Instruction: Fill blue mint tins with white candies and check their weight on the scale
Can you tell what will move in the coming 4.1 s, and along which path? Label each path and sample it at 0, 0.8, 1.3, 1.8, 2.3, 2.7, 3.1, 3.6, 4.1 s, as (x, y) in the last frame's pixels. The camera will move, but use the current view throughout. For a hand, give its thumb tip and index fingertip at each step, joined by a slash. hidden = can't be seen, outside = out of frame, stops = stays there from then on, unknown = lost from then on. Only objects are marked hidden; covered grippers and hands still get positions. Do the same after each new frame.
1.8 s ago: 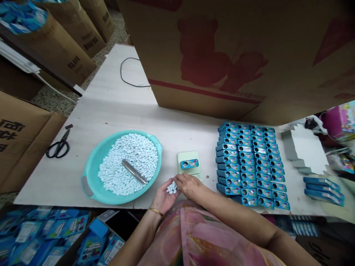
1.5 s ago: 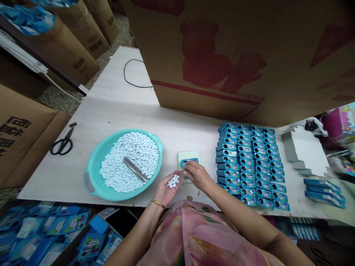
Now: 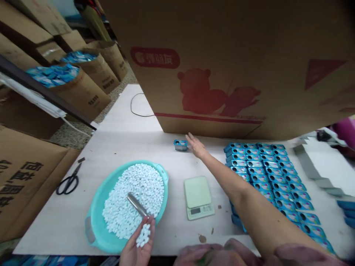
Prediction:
blue mint tin: hidden (218, 219) (198, 191) (198, 191) (198, 191) (198, 191) (198, 191) (199, 193) (193, 196)
handful of white candies: (144, 235) (163, 232) (174, 245) (174, 265) (182, 251) (182, 245) (177, 243) (177, 236) (171, 236)
left hand: (143, 227)/(143, 215) (164, 224)/(166, 213) (173, 236)/(176, 227) (177, 247)/(182, 241) (185, 235)/(187, 236) (182, 234)/(184, 232) (177, 231)/(180, 228) (177, 221)/(179, 226) (171, 222)/(173, 222)
right hand: (189, 145)/(186, 137) (230, 227)/(223, 225) (183, 235)/(181, 228) (180, 262)/(178, 264) (187, 251)/(186, 248) (189, 227)/(187, 228) (194, 198)/(191, 199) (201, 208)/(201, 193) (200, 208)/(195, 198)

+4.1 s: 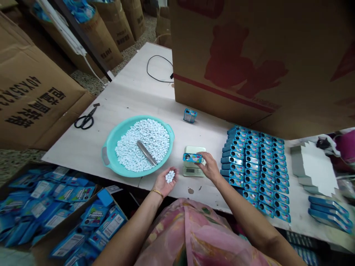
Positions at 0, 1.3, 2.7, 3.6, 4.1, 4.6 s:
blue mint tin: (192, 157) (199, 156) (200, 155) (200, 155) (198, 156) (188, 120)
handful of white candies: (170, 177) (163, 180) (172, 190) (171, 188) (166, 185) (173, 175)
left hand: (171, 168)/(174, 168) (164, 173)/(167, 170) (175, 182)/(178, 182) (173, 181)/(177, 178) (168, 179)/(172, 175) (176, 168)/(180, 166)
right hand: (199, 163)/(196, 155) (205, 165)/(205, 154) (178, 189)/(176, 186) (191, 193)/(188, 193) (202, 163)/(202, 149) (194, 158)/(192, 156)

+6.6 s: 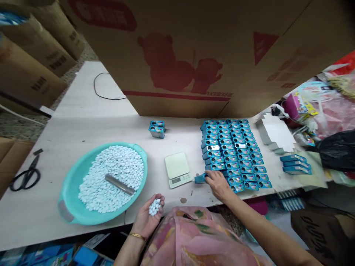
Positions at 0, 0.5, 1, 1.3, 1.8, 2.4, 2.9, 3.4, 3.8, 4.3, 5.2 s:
blue mint tin: (202, 178) (178, 169) stops
handful of white candies: (155, 207) (153, 210) (157, 220) (160, 208) (164, 188) (157, 202) (164, 210) (167, 213) (164, 192) (170, 209) (153, 215)
left hand: (157, 198)/(160, 195) (153, 202)/(157, 195) (160, 207)/(162, 205) (161, 198)/(162, 196) (164, 180)/(168, 174) (157, 194)/(161, 186) (164, 200)/(168, 195) (169, 200)/(171, 200) (166, 181)/(171, 176) (170, 197)/(174, 193) (155, 206)/(158, 200)
right hand: (209, 180)/(204, 179) (170, 193)/(166, 189) (163, 216)/(162, 214) (165, 206)/(161, 204) (176, 172)/(172, 171) (178, 170)/(174, 169) (177, 201)/(171, 197) (172, 209)/(169, 207) (176, 173)/(174, 174) (175, 208)/(168, 204) (190, 174)/(187, 163)

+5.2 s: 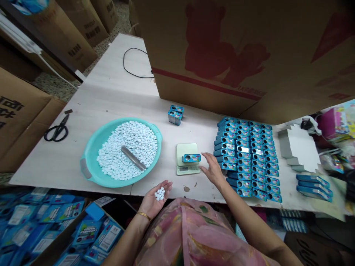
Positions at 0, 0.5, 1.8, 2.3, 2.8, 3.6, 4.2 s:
blue mint tin: (192, 158) (187, 147) (171, 122) (173, 124) stops
blue mint tin: (227, 167) (227, 167) (227, 167) (223, 164) (213, 167) (191, 159) (191, 159)
handful of white candies: (160, 194) (156, 186) (154, 163) (160, 179) (162, 187) (165, 199) (169, 196)
left hand: (162, 186)/(166, 181) (159, 177)/(161, 172) (154, 155)/(159, 151) (162, 171)/(167, 166) (164, 179)/(169, 175) (168, 186)/(176, 182) (173, 184)/(180, 181)
right hand: (201, 166)/(202, 154) (189, 151)/(189, 144) (171, 122)/(167, 122) (228, 162)/(225, 159) (217, 170)/(215, 170) (170, 197)/(166, 194) (173, 194)/(170, 193)

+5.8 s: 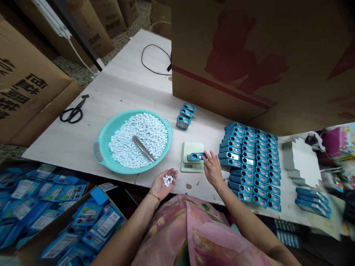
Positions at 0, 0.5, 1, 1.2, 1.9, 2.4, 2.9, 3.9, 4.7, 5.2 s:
handful of white candies: (168, 180) (167, 180) (167, 177) (176, 177) (181, 177) (172, 175) (159, 183) hidden (174, 182) (179, 165)
left hand: (170, 171)/(173, 170) (168, 171)/(171, 169) (167, 169)/(171, 165) (177, 168)/(183, 165) (185, 168)/(188, 167) (175, 168)/(180, 164) (161, 177)/(164, 172) unknown
right hand: (206, 164)/(200, 155) (209, 164)/(209, 154) (203, 161)/(206, 150) (192, 176)/(189, 167) (191, 173)/(188, 172) (199, 155)/(195, 154) (209, 156)/(209, 152) (179, 189)/(176, 189) (205, 163)/(209, 153) (197, 166)/(193, 157)

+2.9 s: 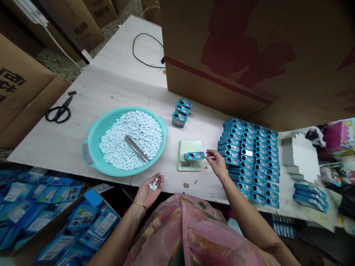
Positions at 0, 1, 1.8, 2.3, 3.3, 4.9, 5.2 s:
blue mint tin: (195, 156) (195, 156) (195, 156) (188, 163) (188, 163) (194, 153) (194, 153)
handful of white candies: (154, 185) hidden (169, 183) (175, 166) (173, 164) (165, 186) (164, 183)
right hand: (206, 156)/(207, 151) (175, 191)/(172, 191) (202, 163)/(206, 152) (193, 168)/(189, 158) (196, 166)/(191, 157) unknown

